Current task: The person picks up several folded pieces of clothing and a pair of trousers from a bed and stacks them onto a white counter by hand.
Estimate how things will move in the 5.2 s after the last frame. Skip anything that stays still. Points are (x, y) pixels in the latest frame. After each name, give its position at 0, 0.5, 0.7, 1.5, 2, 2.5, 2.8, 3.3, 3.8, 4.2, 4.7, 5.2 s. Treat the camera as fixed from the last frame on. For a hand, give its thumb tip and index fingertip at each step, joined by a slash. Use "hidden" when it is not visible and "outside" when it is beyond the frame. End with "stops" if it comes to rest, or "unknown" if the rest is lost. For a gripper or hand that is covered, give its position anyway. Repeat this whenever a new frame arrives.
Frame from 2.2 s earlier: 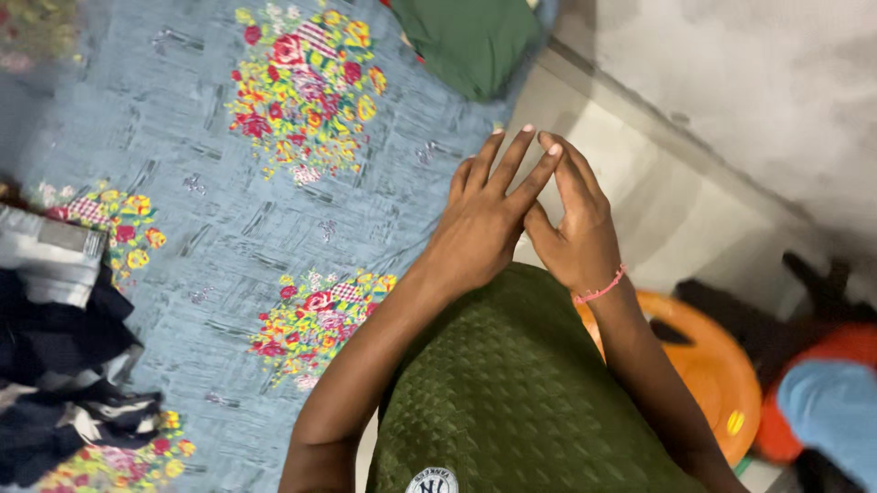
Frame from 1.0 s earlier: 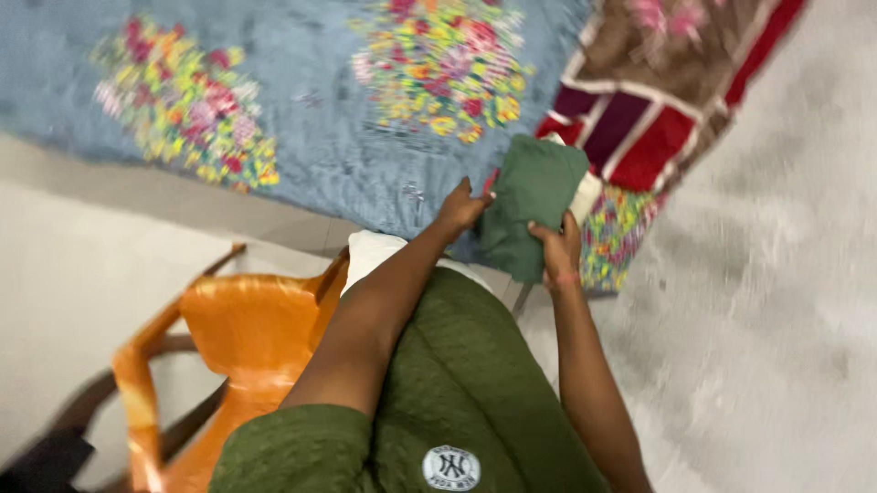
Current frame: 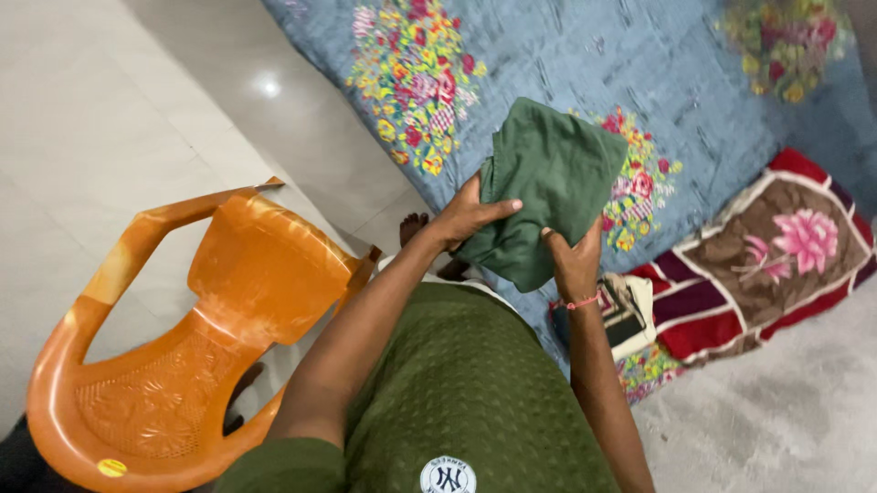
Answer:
folded green trousers: (543, 189) (476, 223) (477, 264) (359, 292) (276, 208) (181, 25) outside (169, 32) (187, 27) (260, 6) (301, 4) outside
left hand: (518, 206)/(511, 163) (443, 250)/(418, 193) (443, 293)/(410, 235) (326, 332)/(291, 268) (245, 247)/(203, 182) (131, 65)/outside (71, 32)/outside (91, 48)/outside (107, 41)/outside (193, 7)/outside outside outside
right hand: (548, 232)/(577, 193) (481, 283)/(504, 231) (480, 327)/(491, 267) (367, 349)/(386, 292) (311, 252)/(329, 194) (238, 83)/(255, 12) (202, 65)/outside (200, 84)/(235, 23) (210, 74)/(241, 13) (265, 51)/outside (304, 31)/outside outside

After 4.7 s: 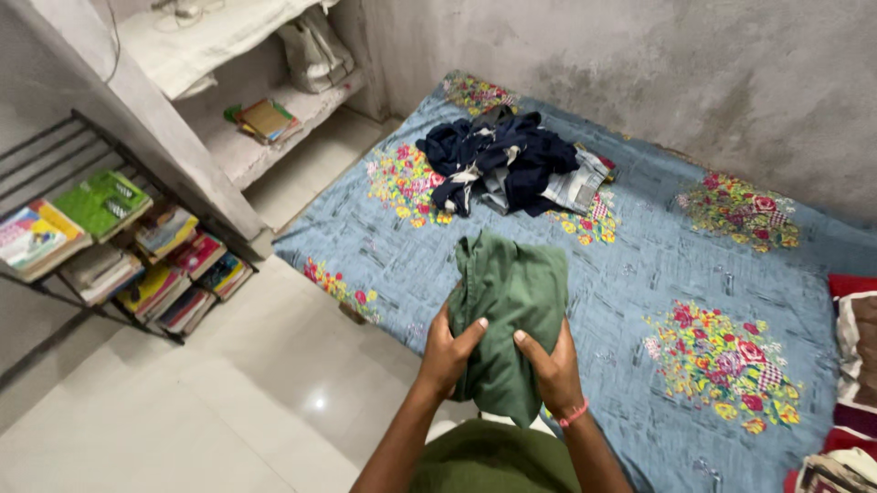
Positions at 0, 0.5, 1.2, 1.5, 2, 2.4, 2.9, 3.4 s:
folded green trousers: (508, 318) (522, 266) (378, 183) (338, 164) (275, 133) (186, 94) (215, 64) outside
left hand: (483, 320)/(477, 284) (493, 263)/(492, 232) (358, 177)/(365, 160) (319, 158)/(323, 143) (253, 131)/(261, 117) (164, 91)/(181, 86) (191, 58)/(202, 56) outside
right hand: (521, 332)/(532, 299) (526, 280)/(544, 256) (384, 195)/(410, 181) (345, 170)/(368, 153) (274, 139)/(300, 126) (181, 100)/(219, 91) (219, 78)/(248, 76) outside/(293, 8)

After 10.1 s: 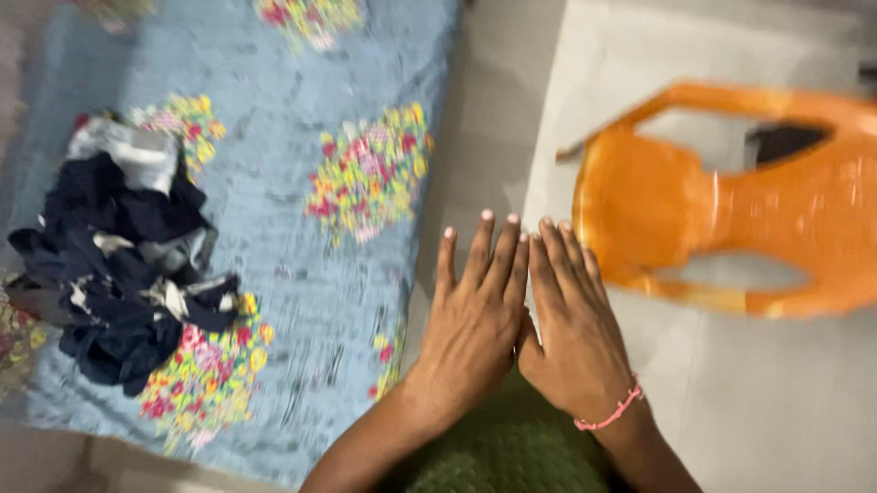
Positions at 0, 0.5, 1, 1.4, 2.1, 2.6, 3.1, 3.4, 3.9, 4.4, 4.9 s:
left hand: (519, 304)/(523, 232) (535, 51)/outside outside outside outside outside outside outside outside outside outside
right hand: (525, 315)/(540, 233) (538, 37)/outside outside outside outside outside outside outside outside outside outside

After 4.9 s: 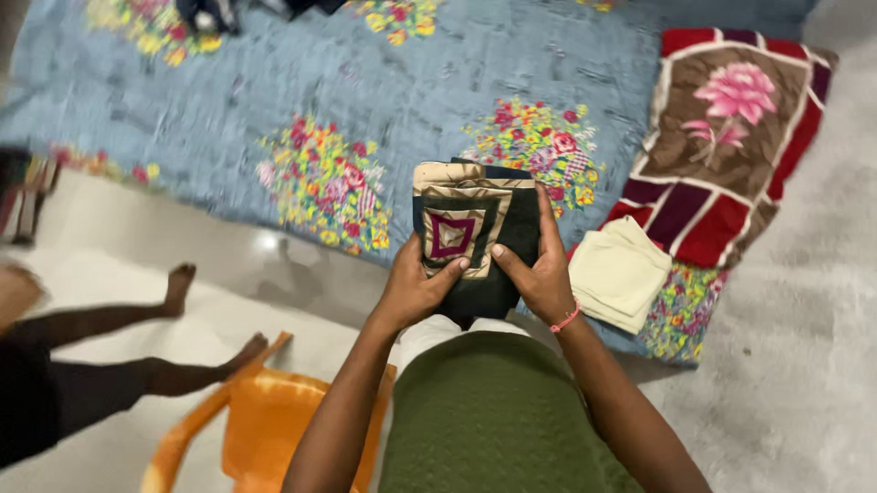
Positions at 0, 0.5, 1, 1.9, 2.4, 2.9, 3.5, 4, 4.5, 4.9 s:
folded dark cloth with magenta and beige squares: (474, 238) (378, 319) (154, 339) outside outside outside outside outside outside outside
left hand: (465, 262)/(455, 234) (378, 345)/(361, 324) (152, 366)/(131, 339) outside outside outside outside outside outside outside
right hand: (496, 249)/(536, 185) (391, 321)/(399, 245) (156, 332)/(155, 246) outside outside outside outside outside outside outside

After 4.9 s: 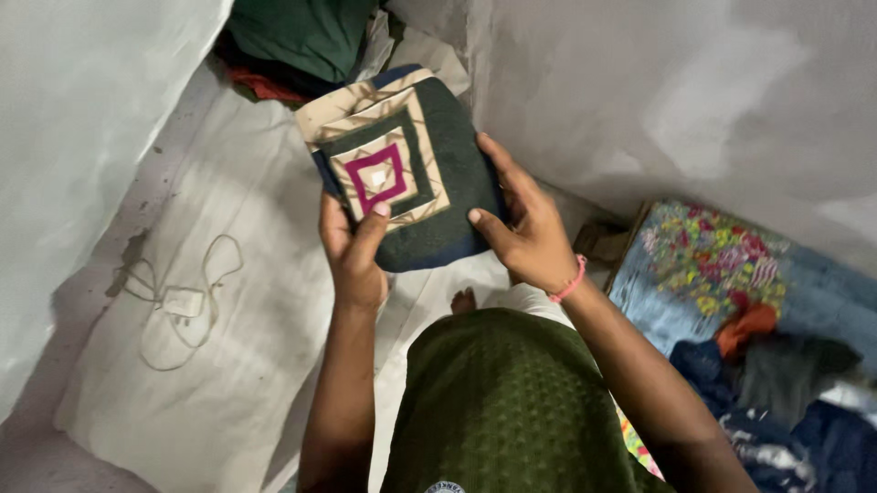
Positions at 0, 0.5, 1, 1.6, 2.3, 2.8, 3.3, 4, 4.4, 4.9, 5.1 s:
folded dark cloth with magenta and beige squares: (403, 171) (374, 57) (289, 7) (272, 3) (272, 3) hidden hidden hidden hidden hidden hidden
left hand: (383, 208)/(359, 160) (362, 108)/(301, 73) (250, 5)/outside (419, 26)/outside (561, 250)/(589, 185) (485, 480)/(507, 424) outside outside outside outside outside
right hand: (473, 218)/(482, 141) (457, 70)/outside (340, 23)/outside (437, 85)/(419, 28) (573, 247)/(586, 188) (490, 461)/(516, 412) outside outside outside outside outside

